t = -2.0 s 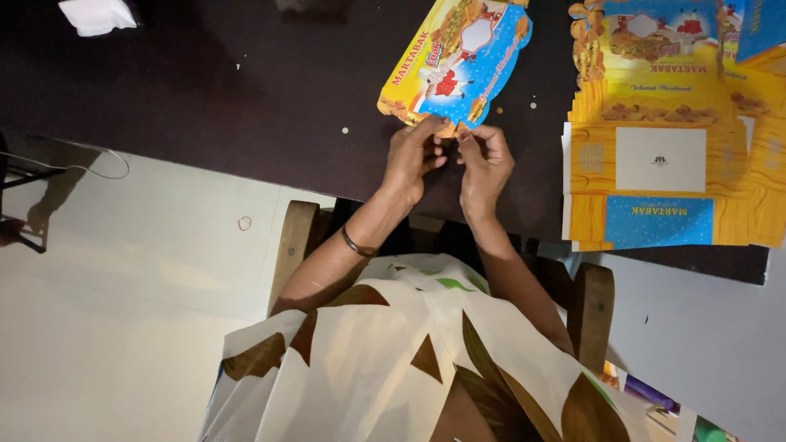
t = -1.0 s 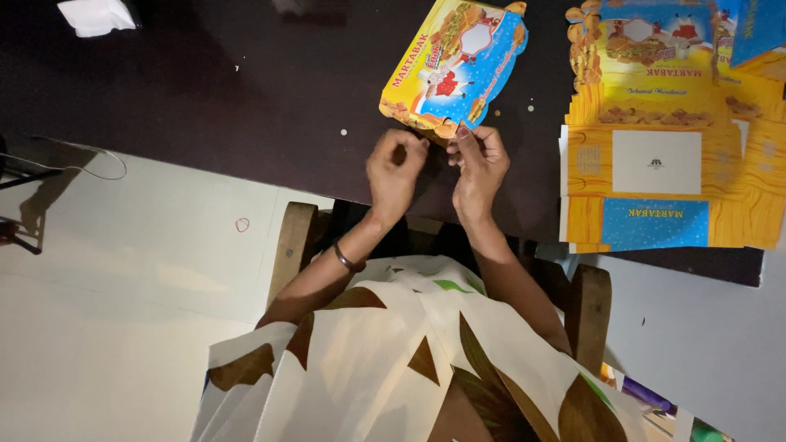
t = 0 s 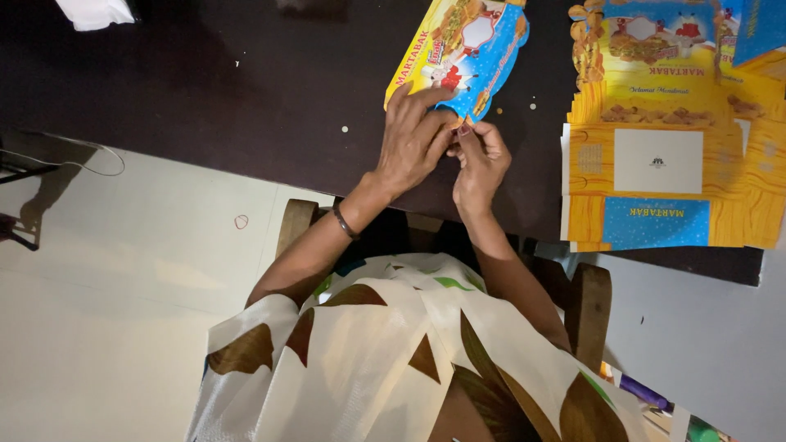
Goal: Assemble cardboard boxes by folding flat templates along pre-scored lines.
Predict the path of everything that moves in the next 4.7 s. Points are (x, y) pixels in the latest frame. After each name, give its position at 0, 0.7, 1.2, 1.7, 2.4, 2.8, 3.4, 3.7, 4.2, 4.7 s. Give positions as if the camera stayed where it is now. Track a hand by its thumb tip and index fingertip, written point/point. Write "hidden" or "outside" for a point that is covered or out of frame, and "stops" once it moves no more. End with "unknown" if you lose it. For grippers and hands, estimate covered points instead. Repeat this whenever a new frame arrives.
left hand: (451, 123)/(453, 124) (450, 123)/(448, 120) (445, 122)/(448, 122) (447, 123)/(454, 114) (443, 123)/(444, 115) (446, 126)/(442, 123) (442, 130)/(450, 123) (437, 127)/(450, 119) (437, 130)/(434, 115) (453, 122)/(447, 67)
right hand: (466, 127)/(463, 132) (463, 130)/(459, 133) (465, 133)/(459, 138) (462, 132)/(459, 131) (452, 123)/(455, 119) (452, 126)/(452, 104) (453, 131)/(454, 134) (454, 131)/(450, 132) (450, 137)/(447, 144) (442, 142)/(438, 148)

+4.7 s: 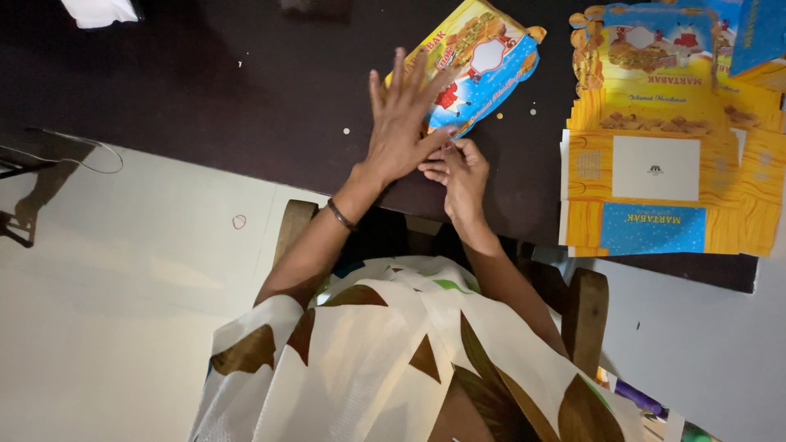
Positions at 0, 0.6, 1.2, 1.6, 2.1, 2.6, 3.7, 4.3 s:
yellow and blue Martabak box: (465, 68) (464, 68) (459, 70) (446, 68) (447, 66) (447, 64) stops
left hand: (457, 125)/(453, 69) (454, 137)/(460, 87) (431, 125)/(438, 77) (378, 122)/(397, 70) (384, 108)/(395, 73) (384, 102)/(396, 68) (402, 104)/(392, 66) (400, 95)/(387, 59)
right hand: (445, 144)/(441, 150) (534, 74)/(544, 50) (515, 62)/(512, 50) (465, 130)/(496, 74) (506, 115)/(497, 76) (508, 107)/(492, 78) (483, 106)/(490, 82) (485, 101)/(496, 74)

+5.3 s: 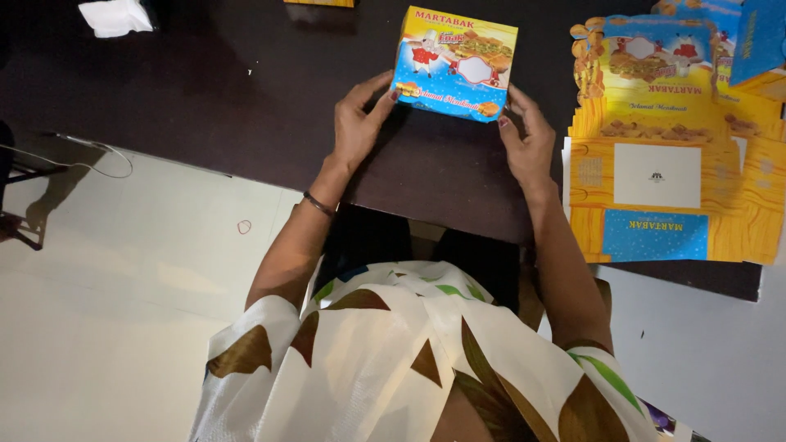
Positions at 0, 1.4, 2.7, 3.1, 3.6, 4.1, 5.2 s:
yellow and blue Martabak box: (454, 64) (460, 62) (465, 57) (465, 59) (466, 57) (464, 53) (464, 51)
left hand: (395, 93)/(397, 75) (401, 70)/(397, 59) (403, 91)/(408, 55) (401, 94)/(409, 58) (388, 84)/(411, 64) (414, 85)/(415, 57) (392, 67)/(414, 56)
right hand: (503, 116)/(512, 85) (491, 115)/(495, 95) (495, 106)/(502, 76) (488, 118)/(500, 80) (501, 101)/(499, 76) (486, 100)/(499, 74) (514, 96)/(503, 72)

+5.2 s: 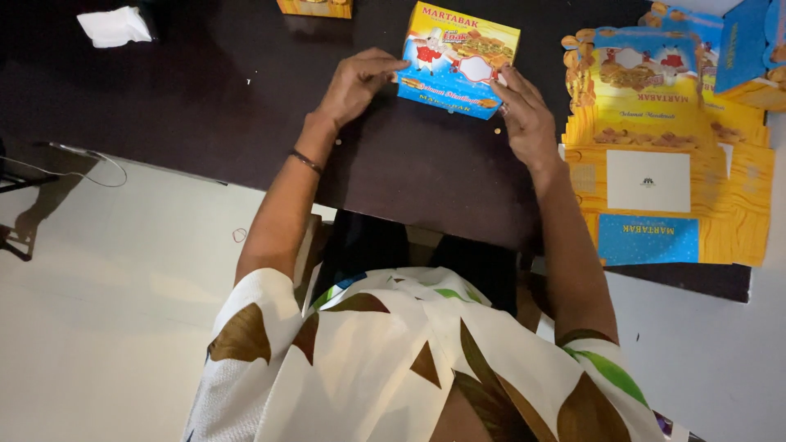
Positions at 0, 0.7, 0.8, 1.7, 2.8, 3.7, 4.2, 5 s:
yellow and blue Martabak box: (457, 60) (457, 57) (456, 58) (453, 65) (450, 70) (450, 69) (445, 67) (438, 65)
left hand: (387, 76)/(408, 65) (397, 73)/(402, 70) (418, 86)/(404, 52) (397, 71)/(398, 29) (397, 47)/(394, 17) (397, 54)/(398, 27) (385, 65)/(361, 37) (435, 129)/(436, 132)
right hand: (505, 103)/(494, 81) (496, 108)/(503, 71) (497, 107)/(510, 68) (466, 117)/(468, 97) (477, 122)/(472, 90) (448, 124)/(457, 105) (460, 125)/(456, 101) (457, 125)/(453, 119)

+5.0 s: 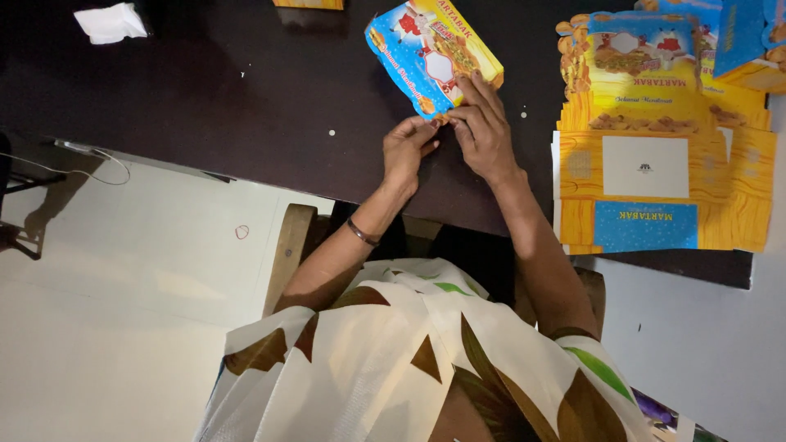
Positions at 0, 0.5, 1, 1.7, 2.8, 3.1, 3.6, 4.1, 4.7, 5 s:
yellow and blue Martabak box: (435, 58) (433, 61) (431, 63) (426, 64) (421, 65) (421, 66) (419, 65) (419, 63) (429, 62) (430, 62)
left hand: (433, 124)/(434, 126) (442, 127)/(437, 127) (442, 133)/(439, 128) (444, 134)/(439, 132) (444, 133)/(445, 135) (445, 134)/(445, 137) (439, 132)/(442, 129) (426, 143)/(432, 137) (408, 35)/(392, 2) (400, 52)/(387, 20)
right hand: (455, 118)/(450, 112) (459, 117)/(452, 117) (458, 122)/(452, 119) (455, 119)/(450, 119) (458, 122)/(445, 119) (456, 121)/(454, 121) (452, 120)/(448, 118) (450, 130)/(453, 125) (427, 113)/(429, 70) (426, 117)/(429, 77)

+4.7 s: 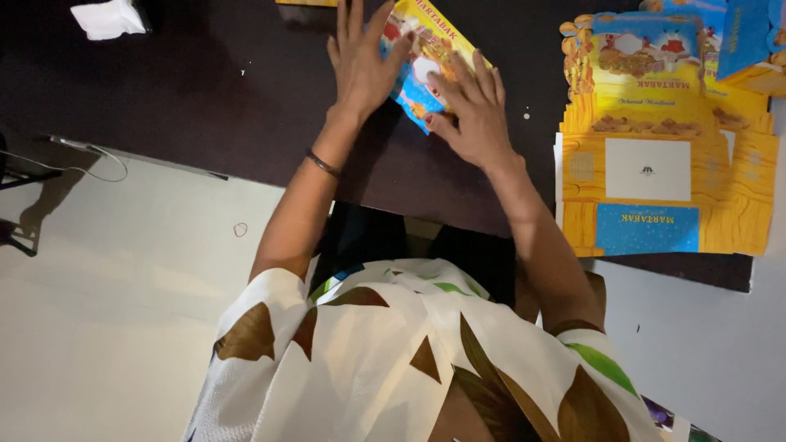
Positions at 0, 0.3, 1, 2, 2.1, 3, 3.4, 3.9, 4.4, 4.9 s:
yellow and blue Martabak box: (430, 64) (431, 64) (435, 70) (293, 77) (291, 77) (294, 72) (300, 76) (301, 78) (303, 78) (310, 65)
yellow and blue Martabak box: (307, 2) (307, 2) (307, 2) (307, 2) (307, 2) outside outside outside outside outside
left hand: (409, 36)/(393, 2) (400, 54)/(388, 21) (387, 93)/(370, 61) (269, 122)/(265, 97) (269, 124)/(265, 100) (274, 122)/(266, 96) (277, 124)/(270, 99) (280, 125)/(272, 100) (280, 125)/(276, 102) (285, 108)/(281, 84)
right hand: (428, 116)/(430, 73) (426, 120)/(430, 80) (467, 100)/(501, 66) (344, 66)/(345, 43) (351, 25)/(346, 20) outside outside outside outside (418, 25)/outside

